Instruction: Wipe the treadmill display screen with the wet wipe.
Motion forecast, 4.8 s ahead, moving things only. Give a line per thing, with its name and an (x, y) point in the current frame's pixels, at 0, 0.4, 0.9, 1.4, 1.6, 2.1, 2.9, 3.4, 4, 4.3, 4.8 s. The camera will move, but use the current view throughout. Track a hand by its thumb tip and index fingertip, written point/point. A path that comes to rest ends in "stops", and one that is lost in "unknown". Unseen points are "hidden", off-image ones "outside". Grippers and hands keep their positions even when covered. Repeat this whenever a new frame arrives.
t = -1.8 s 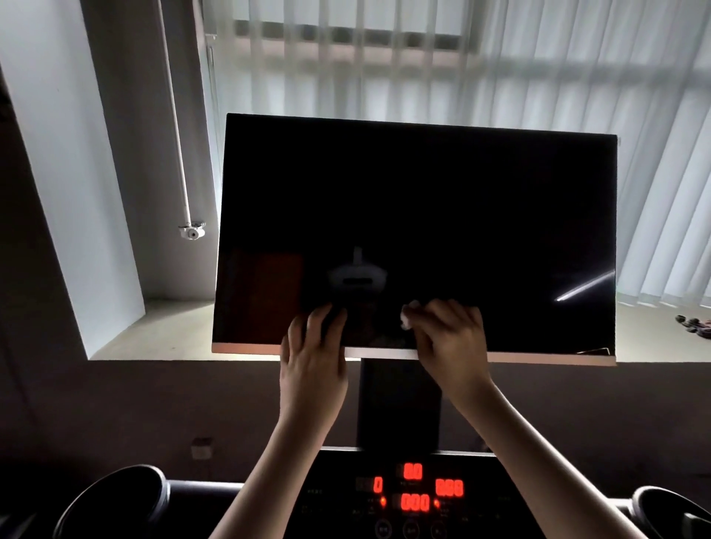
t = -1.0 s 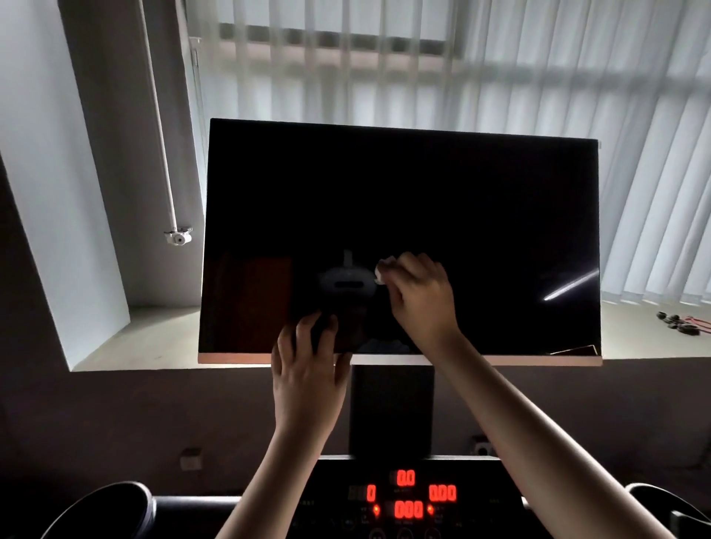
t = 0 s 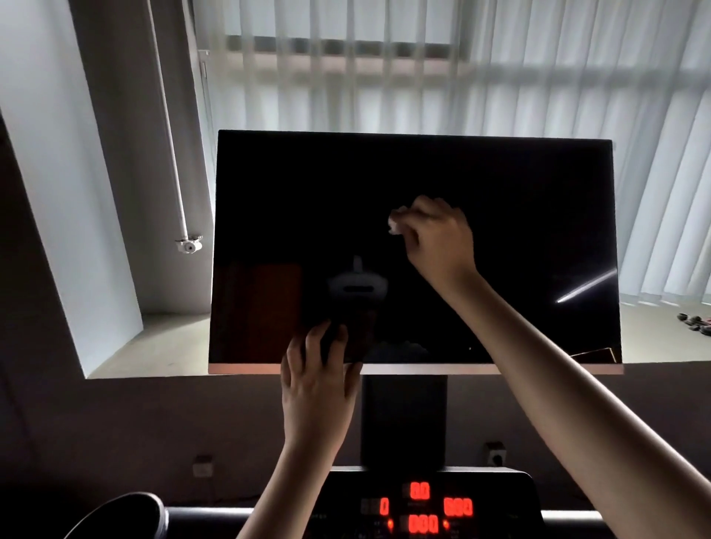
crumpled white wet wipe: (394, 223) (403, 186) (384, 170) (413, 147) (415, 155) (396, 192) (420, 231) (390, 301) (400, 322) (410, 334) (432, 342)
left hand: (353, 361)/(335, 332) (352, 366)/(335, 331) (352, 367)/(336, 331) (354, 362)/(335, 331) (354, 360)/(336, 330) (353, 366)/(336, 329) (351, 362)/(334, 330) (351, 365)/(334, 332) (351, 360)/(333, 330) (352, 364)/(333, 331) (371, 367)/(361, 339)
right hand: (410, 226)/(399, 230) (418, 186)/(405, 189) (394, 170)/(386, 174) (423, 146)/(413, 151) (422, 153)/(418, 157) (411, 198)/(400, 201) (438, 235)/(424, 235) (406, 303)/(392, 301) (415, 324)/(401, 323) (428, 338)/(411, 338) (446, 347)/(432, 342)

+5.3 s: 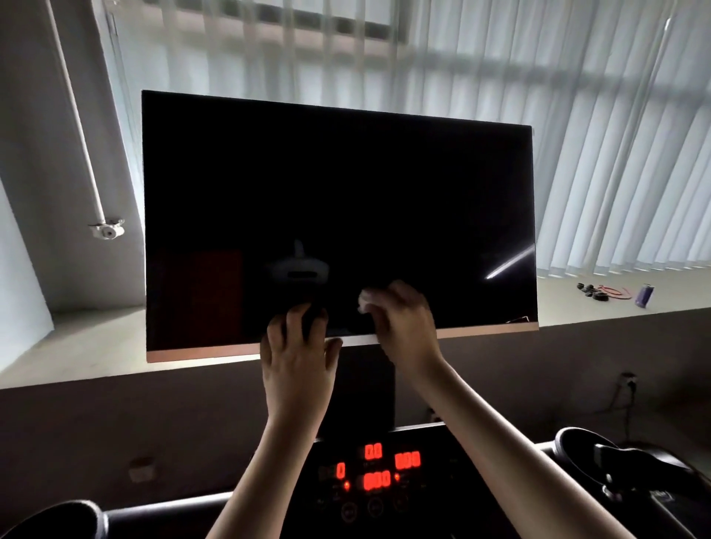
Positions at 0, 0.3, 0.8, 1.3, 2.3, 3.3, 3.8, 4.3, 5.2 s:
crumpled white wet wipe: (366, 301) (366, 277) (379, 246) (370, 228) (380, 169) (399, 137) (406, 157) (409, 204) (410, 288)
left hand: (331, 348)/(316, 319) (333, 342)/(315, 320) (337, 340)/(315, 321) (343, 337)/(319, 315) (348, 339)/(330, 310) (352, 344)/(331, 314) (349, 344)/(329, 313) (356, 340)/(329, 314) (355, 341)/(329, 312)
right hand: (375, 303)/(365, 301) (378, 281)/(369, 279) (391, 254)/(386, 250) (384, 236)/(378, 232) (390, 173)/(380, 177) (411, 131)/(398, 135) (418, 159)/(407, 163) (423, 204)/(414, 207) (424, 284)/(410, 285)

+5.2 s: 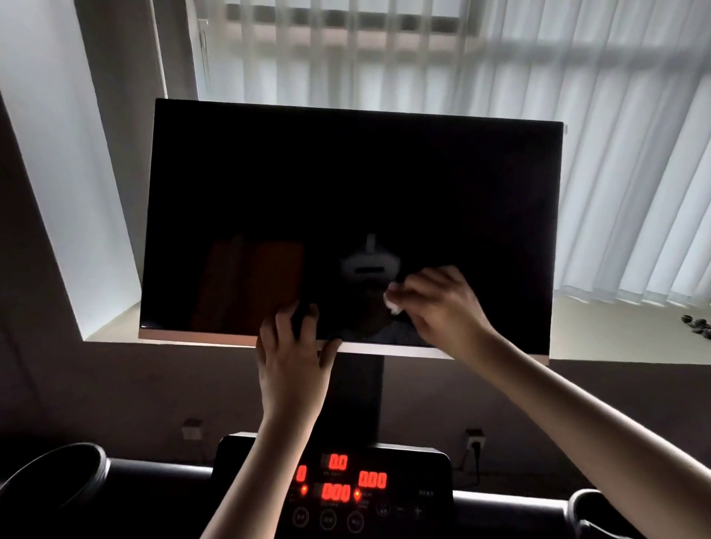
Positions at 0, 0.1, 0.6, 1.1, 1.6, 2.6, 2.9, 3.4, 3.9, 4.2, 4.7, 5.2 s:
crumpled white wet wipe: (392, 299) (397, 292) (401, 323) (414, 336) (429, 259) (446, 171) (445, 154) (441, 131) (443, 151) (438, 185) (452, 215) (427, 294)
left hand: (332, 346)/(307, 314) (332, 346)/(308, 314) (330, 348)/(307, 316) (367, 349)/(343, 316) stops
right hand: (408, 297)/(392, 296) (410, 293)/(397, 293) (415, 326)/(401, 323) (424, 339)/(417, 346) (441, 255)/(434, 258) (458, 177)/(450, 176) (456, 155)/(447, 158) (452, 128)/(444, 136) (457, 149)/(445, 155) (455, 184)/(442, 189) (467, 217)/(457, 216) (443, 290)/(429, 293)

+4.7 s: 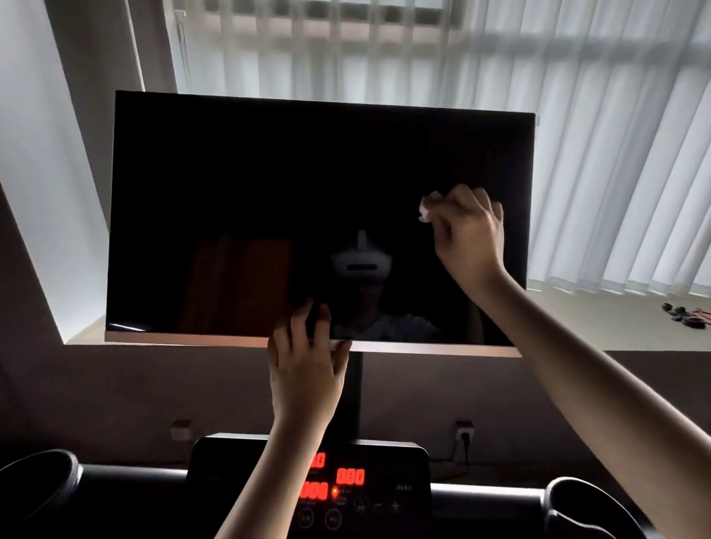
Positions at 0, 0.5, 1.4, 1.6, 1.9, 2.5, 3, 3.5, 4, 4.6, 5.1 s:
crumpled white wet wipe: (425, 209) (403, 289) (415, 331) (434, 309) (445, 316) (451, 262) (432, 228) (457, 156) (458, 134) (464, 153) (456, 204)
left hand: (343, 343)/(319, 314) (343, 345)/(317, 314) (341, 347)/(318, 316) (341, 349)/(318, 317) (384, 336)/(356, 309) (388, 341)/(358, 311) (391, 339)/(358, 312) (392, 340)/(359, 313) (387, 346)/(360, 315) stops
right hand: (441, 210)/(431, 209) (417, 284)/(404, 288) (429, 336)/(413, 333) (448, 308)/(433, 312) (457, 314)/(443, 320) (467, 258)/(455, 262) (444, 228)/(435, 232) (475, 162)/(461, 162) (475, 137)/(459, 136) (476, 152)/(462, 157) (470, 202)/(458, 209)

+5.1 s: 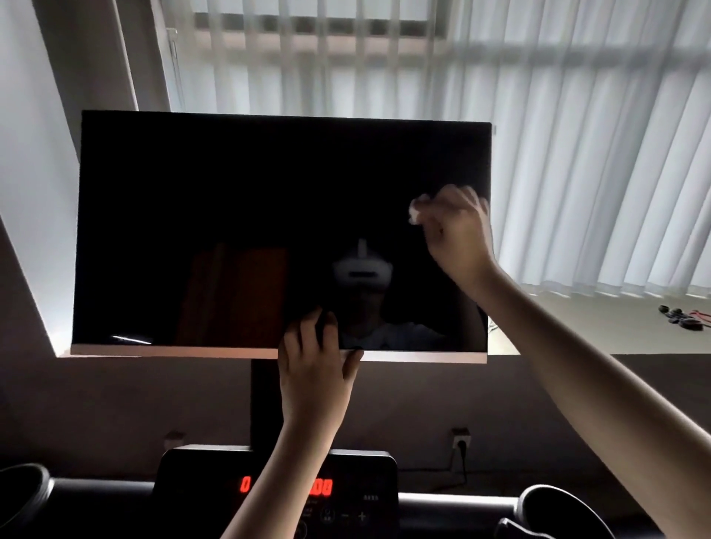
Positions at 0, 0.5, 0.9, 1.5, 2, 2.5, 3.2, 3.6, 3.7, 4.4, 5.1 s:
crumpled white wet wipe: (416, 211) (426, 244) (419, 279) (433, 305) (441, 341) (449, 295) (449, 226) (445, 202) (452, 192) (472, 127) (477, 178)
left hand: (354, 358)/(325, 324) (352, 355)/(323, 325) (353, 354)/(324, 324) (351, 356)/(324, 325) (374, 351)/(360, 312) (389, 356)/(366, 319) (399, 355)/(366, 322) (403, 346)/(365, 322) stops
right hand: (429, 209)/(418, 216) (440, 243)/(429, 245) (430, 279)/(421, 284) (445, 304)/(434, 309) (450, 343)/(443, 347) (460, 290)/(451, 297) (463, 231)/(449, 233) (457, 203)/(445, 208) (463, 189)/(451, 193) (475, 128)/(468, 141) (484, 176)/(473, 180)

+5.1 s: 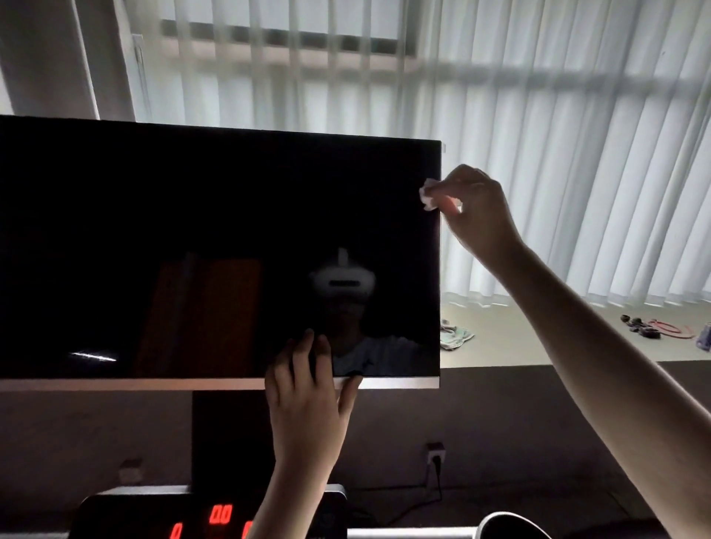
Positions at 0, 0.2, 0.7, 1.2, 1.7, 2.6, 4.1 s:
crumpled white wet wipe: (428, 194) (417, 229) (426, 267) (420, 320) (430, 362) (384, 380) (254, 380)
left hand: (353, 372)/(314, 344) (352, 370)/(314, 344) (351, 369)/(313, 342) (350, 368)/(312, 341) (351, 369)/(313, 341) (286, 398)/(267, 371) (187, 443)/(179, 388)
right hand: (434, 193)/(424, 197) (426, 229)/(417, 237) (434, 267)/(426, 272) (429, 319)/(418, 323) (442, 364)/(432, 369) (397, 382)/(388, 389) (269, 393)/(255, 393)

